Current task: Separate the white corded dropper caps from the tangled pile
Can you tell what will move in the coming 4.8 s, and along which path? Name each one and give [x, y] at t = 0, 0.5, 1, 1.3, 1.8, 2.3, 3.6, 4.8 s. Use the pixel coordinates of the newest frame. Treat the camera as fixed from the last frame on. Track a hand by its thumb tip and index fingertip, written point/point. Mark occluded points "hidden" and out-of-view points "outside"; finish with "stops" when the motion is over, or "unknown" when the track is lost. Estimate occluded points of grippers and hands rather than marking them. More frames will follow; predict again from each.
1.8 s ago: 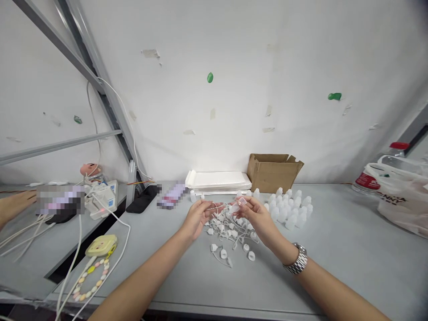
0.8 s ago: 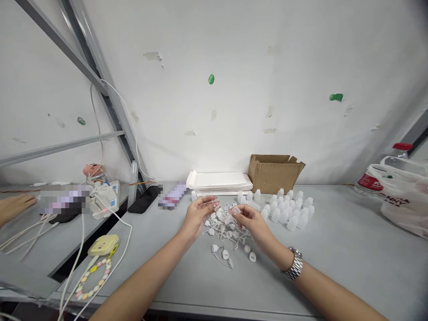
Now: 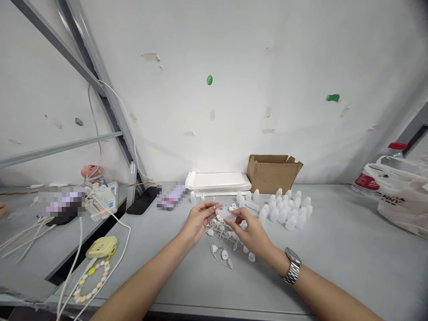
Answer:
left hand: [217, 206]/[216, 204] [219, 206]/[223, 206] [220, 206]/[223, 208] [221, 206]/[225, 209] [221, 205]/[228, 210] [220, 207]/[219, 194] [223, 207]/[227, 207] [221, 205]/[226, 203]

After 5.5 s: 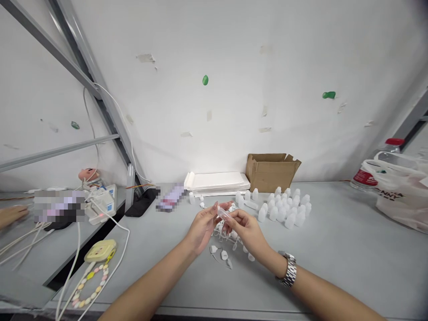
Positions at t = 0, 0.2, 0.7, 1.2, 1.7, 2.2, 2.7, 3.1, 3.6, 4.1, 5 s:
left hand: [218, 204]/[229, 205] [217, 203]/[228, 204] [223, 207]/[229, 205] [221, 206]/[230, 209] [217, 203]/[224, 202] [225, 211]/[229, 205] [219, 205]/[225, 203] [221, 208]/[230, 214] [210, 200]/[222, 201] [224, 210]/[229, 207] [224, 210]/[231, 208]

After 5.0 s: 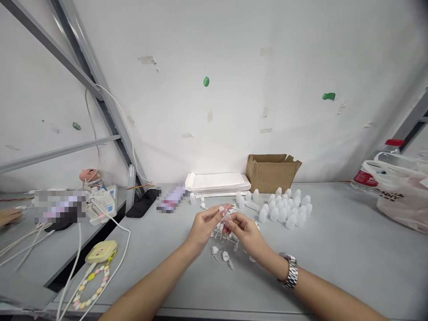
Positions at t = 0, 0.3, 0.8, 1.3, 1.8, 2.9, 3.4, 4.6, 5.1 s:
translucent plastic cap: [226, 218] [222, 213] [208, 209] [210, 212] [228, 222] [226, 222] [224, 224] [228, 221] [213, 207]
white corded dropper cap: hidden hidden hidden [235, 222] [230, 217] [230, 217] [232, 220] [230, 220] [214, 202]
left hand: [225, 210]/[232, 208] [228, 214]/[231, 207] [207, 200]/[211, 201] [211, 201]/[214, 201] [238, 227]/[239, 229] [237, 227]/[236, 223] [234, 228]/[233, 220] [225, 223]/[229, 217] [217, 204]/[220, 205]
right hand: [227, 219]/[226, 225] [226, 218]/[222, 223] [231, 236]/[230, 231] [234, 223]/[235, 224] [234, 211]/[231, 210] [231, 216]/[229, 211] [233, 218]/[233, 222] [228, 211]/[236, 227] [242, 212]/[241, 214]

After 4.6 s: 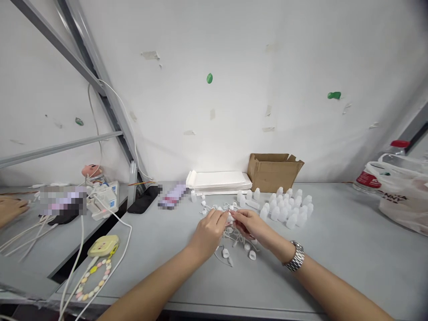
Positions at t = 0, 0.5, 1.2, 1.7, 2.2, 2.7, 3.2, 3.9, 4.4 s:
translucent plastic cap: [229, 219] [214, 205] [222, 223] [220, 222] [222, 219] [219, 213] [220, 213] [221, 215] [223, 217]
white corded dropper cap: [231, 218] [215, 200] hidden hidden [227, 214] [226, 208] [227, 208] [228, 211] [230, 212]
left hand: [226, 220]/[230, 215] [218, 202]/[221, 203] [230, 226]/[224, 199] [227, 225]/[224, 202] [230, 221]/[228, 207] [225, 215]/[223, 203] [227, 214]/[223, 204] [229, 215]/[228, 206] [230, 219]/[230, 211]
right hand: [229, 209]/[237, 225] [243, 210]/[242, 212] [232, 222]/[228, 223] [227, 228]/[224, 220] [234, 211]/[233, 214] [242, 203]/[236, 208] [244, 200]/[241, 207] [243, 200]/[243, 203] [241, 203]/[239, 204]

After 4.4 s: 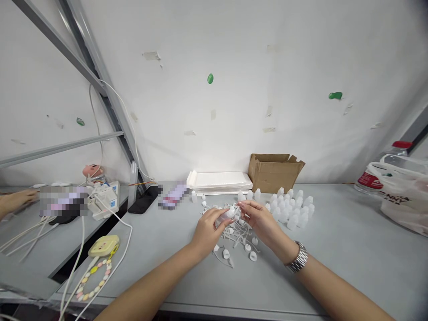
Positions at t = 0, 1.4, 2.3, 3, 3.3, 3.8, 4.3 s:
translucent plastic cap: [223, 218] [229, 222] [229, 221] [228, 220] [231, 219] [186, 194] [185, 198]
white corded dropper cap: [231, 212] [233, 216] [234, 216] [232, 213] [235, 213] [187, 190] hidden
left hand: [231, 219]/[230, 211] [234, 216]/[234, 226] [236, 219]/[234, 226] [234, 214]/[233, 223] [237, 218]/[236, 224] [191, 192]/[187, 188] [188, 199]/[185, 192]
right hand: [241, 203]/[239, 204] [239, 209]/[236, 213] [237, 209]/[238, 216] [243, 202]/[236, 203] [239, 206]/[237, 210] [246, 201]/[244, 200] [243, 204]/[242, 201]

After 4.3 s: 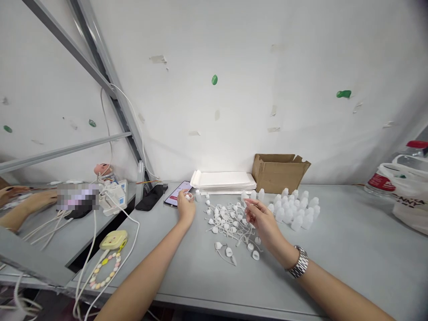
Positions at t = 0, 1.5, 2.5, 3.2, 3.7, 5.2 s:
left hand: [192, 197]/[189, 190] [196, 198]/[189, 186] [228, 220]/[222, 220] [230, 221]/[221, 218] [226, 219]/[224, 221] [223, 205]/[221, 199]
right hand: [246, 203]/[246, 201] [246, 204]/[244, 202] [249, 216]/[245, 217] [254, 207]/[249, 204] [264, 215]/[266, 215] [233, 216]/[236, 218]

